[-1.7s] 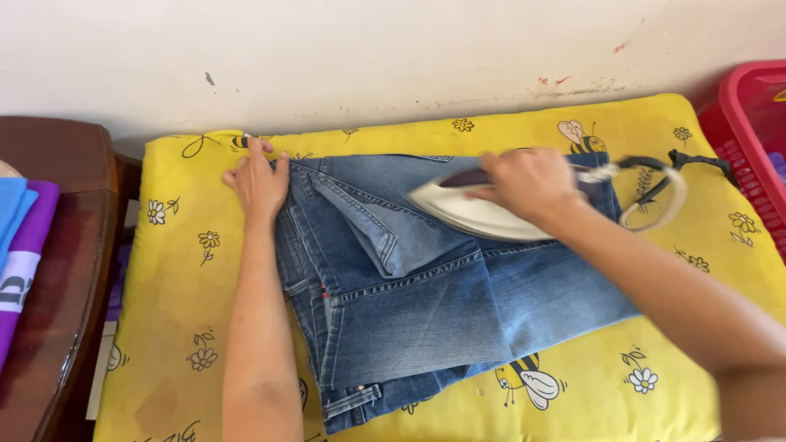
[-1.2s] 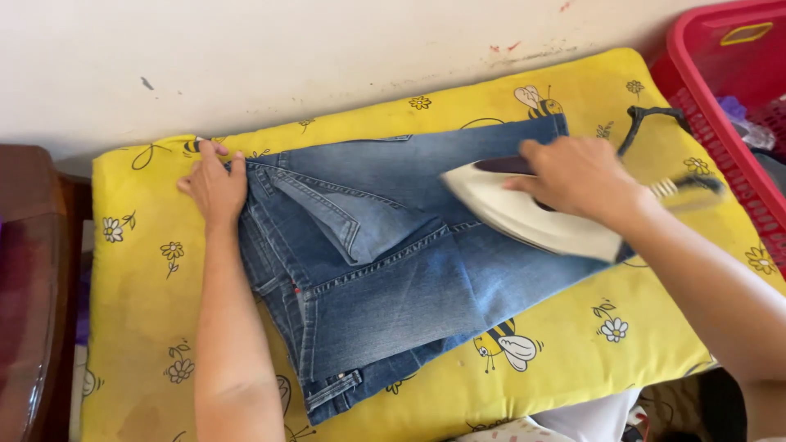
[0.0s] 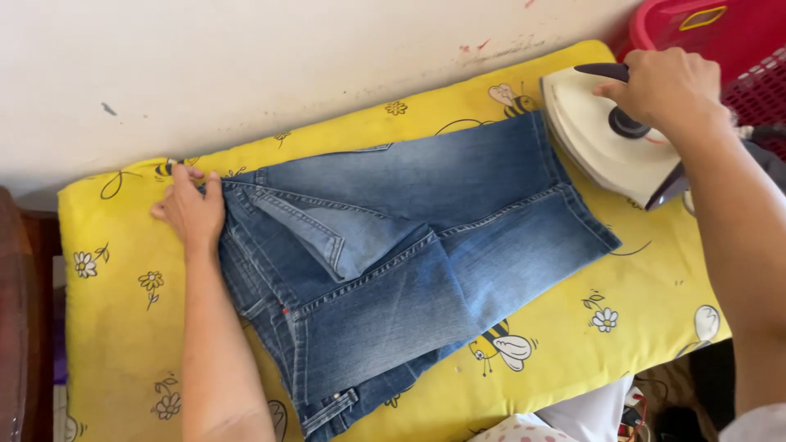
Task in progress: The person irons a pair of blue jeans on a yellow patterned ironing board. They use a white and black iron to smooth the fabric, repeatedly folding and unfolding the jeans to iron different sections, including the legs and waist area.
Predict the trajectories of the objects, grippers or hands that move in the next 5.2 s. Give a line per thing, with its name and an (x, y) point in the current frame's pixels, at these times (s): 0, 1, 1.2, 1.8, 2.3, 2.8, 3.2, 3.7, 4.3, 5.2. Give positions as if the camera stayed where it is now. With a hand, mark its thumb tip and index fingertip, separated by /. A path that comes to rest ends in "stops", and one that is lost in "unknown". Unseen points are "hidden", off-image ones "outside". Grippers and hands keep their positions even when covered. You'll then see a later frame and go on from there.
white and black iron: (614, 133) (639, 120) (639, 120) (639, 120) (639, 120) (628, 156) (471, 203) (523, 276) (532, 224) (611, 249)
left hand: (212, 175)/(200, 177) (226, 172)/(211, 180) (225, 174)/(210, 181) (499, 237)/(479, 196) (480, 255)/(471, 212) (424, 190)/(415, 159) (407, 175)/(396, 151) (404, 175)/(393, 155) (421, 178)/(397, 155) (466, 159)/(444, 129)
right hand: (594, 86)/(632, 78) (454, 149)/(467, 118) (452, 216)/(452, 172) (575, 205)/(591, 203) (539, 182)/(557, 142) (653, 113)/(643, 70) (471, 169)/(453, 145) (521, 251)/(497, 222) (528, 188)/(509, 161) (616, 220)/(601, 179)

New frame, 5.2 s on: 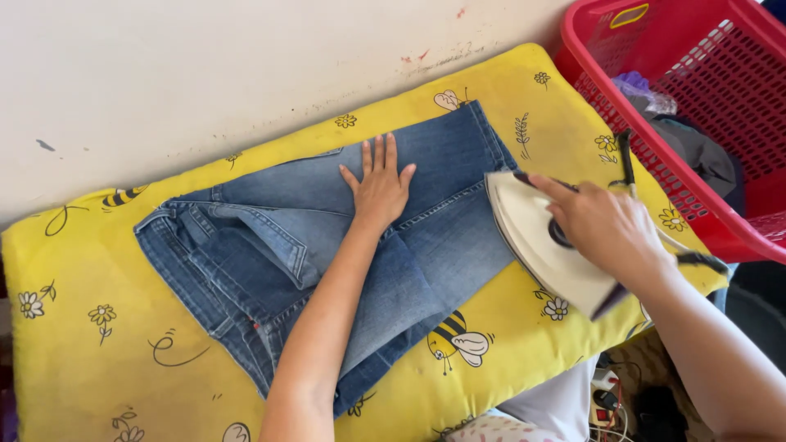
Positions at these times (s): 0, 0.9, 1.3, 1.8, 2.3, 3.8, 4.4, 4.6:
blue denim jeans shorts: (362, 246) (370, 245) (362, 256) (380, 230) (370, 246) (363, 239) stops
white and black iron: (555, 239) (538, 98) stops
left hand: (412, 164)/(389, 137) (321, 420)/(248, 391) (320, 424)/(225, 427) (354, 433)/(331, 387) (324, 420)/(320, 379) (266, 197)/(256, 170) (382, 390)/(370, 312) (383, 391)/(373, 327)
right hand: (550, 211)/(534, 173) (318, 408)/(280, 358) (307, 385)/(310, 387) (570, 192)/(582, 192) (558, 218)/(567, 204) (413, 148)/(407, 123) (487, 261)/(468, 218) (507, 256)/(490, 210)

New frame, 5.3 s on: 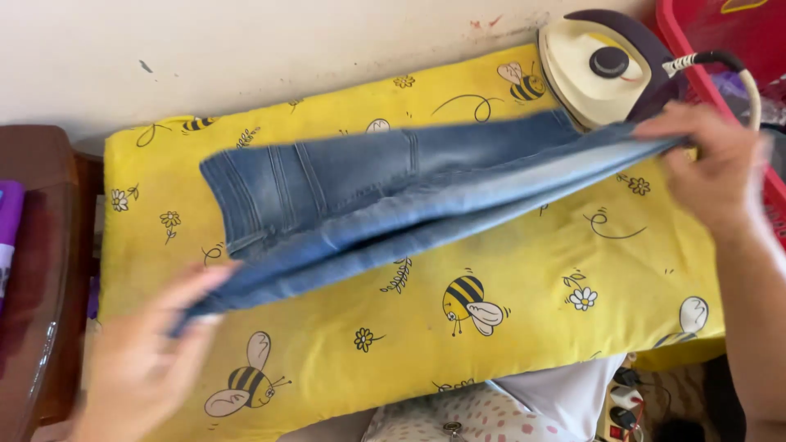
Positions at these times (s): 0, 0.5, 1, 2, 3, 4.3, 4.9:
blue denim jeans shorts: (399, 203) (387, 222) (393, 203) (393, 203) (383, 204) (382, 213) (382, 213)
white and black iron: (608, 71) (608, 71) (608, 71) (608, 71) (608, 71) (608, 71) (590, 95)
left hand: (199, 320)/(199, 273) (209, 145)/(197, 122) (282, 126)/(273, 102) (437, 305)/(441, 249) (323, 255)/(341, 222) (436, 169)/(424, 138) (438, 162)/(423, 127)
right hand: (677, 148)/(648, 128) (564, 80)/(555, 43) (468, 96)/(473, 70) (559, 188)/(582, 165) (434, 202)/(429, 181) (447, 134)/(448, 104) (594, 51)/(593, 10)

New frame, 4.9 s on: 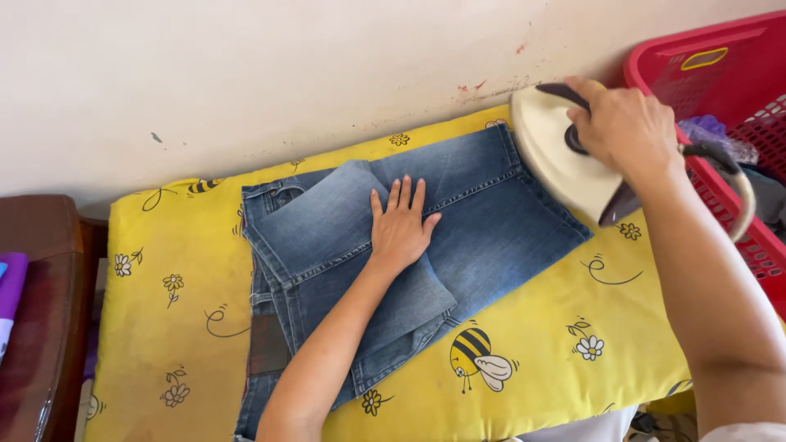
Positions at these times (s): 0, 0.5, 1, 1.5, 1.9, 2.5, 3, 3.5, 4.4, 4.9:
blue denim jeans shorts: (393, 258) (393, 258) (393, 258) (393, 258) (393, 258) (393, 259) (383, 274) (386, 264) stops
white and black iron: (575, 150) (411, 175) (509, 180) (571, 263) (429, 179) (445, 186) (438, 175) (391, 170) (402, 177) (343, 172)
left hand: (438, 213)/(421, 180) (405, 202)/(380, 166) (410, 201)/(383, 166) (412, 202)/(385, 167) (377, 133)/(344, 104) (362, 197)/(349, 179) (349, 228)/(349, 217) (326, 226)/(320, 212) (259, 203)/(240, 175) (267, 213)/(231, 173)
right hand: (574, 113)/(569, 79) (402, 147)/(388, 123) (511, 147)/(499, 123) (569, 231)/(558, 198) (406, 156)/(394, 131) (413, 170)/(424, 147) (400, 169)/(418, 143) (354, 160)/(373, 133) (372, 171)/(377, 143) (322, 172)/(325, 147)

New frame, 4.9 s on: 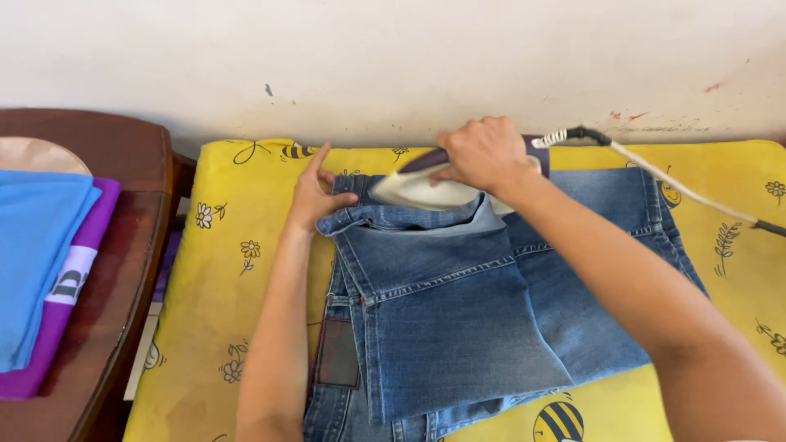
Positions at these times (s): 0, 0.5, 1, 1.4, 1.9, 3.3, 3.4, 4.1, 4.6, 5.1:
blue denim jeans shorts: (479, 301) (470, 299) (470, 299) (470, 299) (470, 299) (500, 307) (496, 311) (482, 302) (468, 300) (477, 315)
white and black iron: (454, 182) (406, 176) (520, 201) (529, 205) (642, 221) (613, 371) (587, 381) (466, 418) (436, 430) (454, 428)
left hand: (354, 200)/(327, 147) (325, 220)/(288, 142) (327, 217)/(356, 166) (352, 209)/(354, 189) (361, 188)/(341, 188) (486, 343)/(496, 321) (483, 328)/(496, 312) outside/(286, 441) (296, 436)/outside outside
right hand: (438, 179)/(448, 152) (383, 175)/(390, 144) (485, 189)/(505, 162) (499, 183)/(528, 163) (611, 193)/(669, 184) (598, 396)/(610, 350) (570, 410)/(584, 360) (453, 431)/(458, 394) outside/(440, 405) outside/(462, 409)

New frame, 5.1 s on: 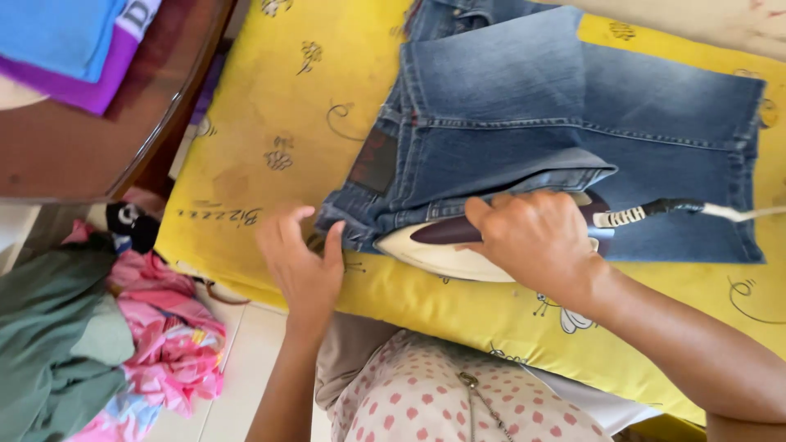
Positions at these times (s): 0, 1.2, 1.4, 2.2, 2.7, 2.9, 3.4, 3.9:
white and black iron: (485, 243) (712, 236) (693, 238) (650, 200) (730, 111) (730, 203) (757, 130) outside
left hand: (335, 225)/(318, 217) (492, 228)/(489, 194) (522, 240)/(538, 194) (520, 250)/(538, 213) (528, 255)/(544, 213) (523, 256)/(542, 213) (524, 258)/(541, 214) (443, 255)/(455, 220)
right hand: (462, 258)/(499, 227) (673, 192)/(733, 193) (646, 211)/(702, 204) (651, 139)/(690, 139) (748, 46)/outside (748, 147)/outside (768, 81)/outside outside

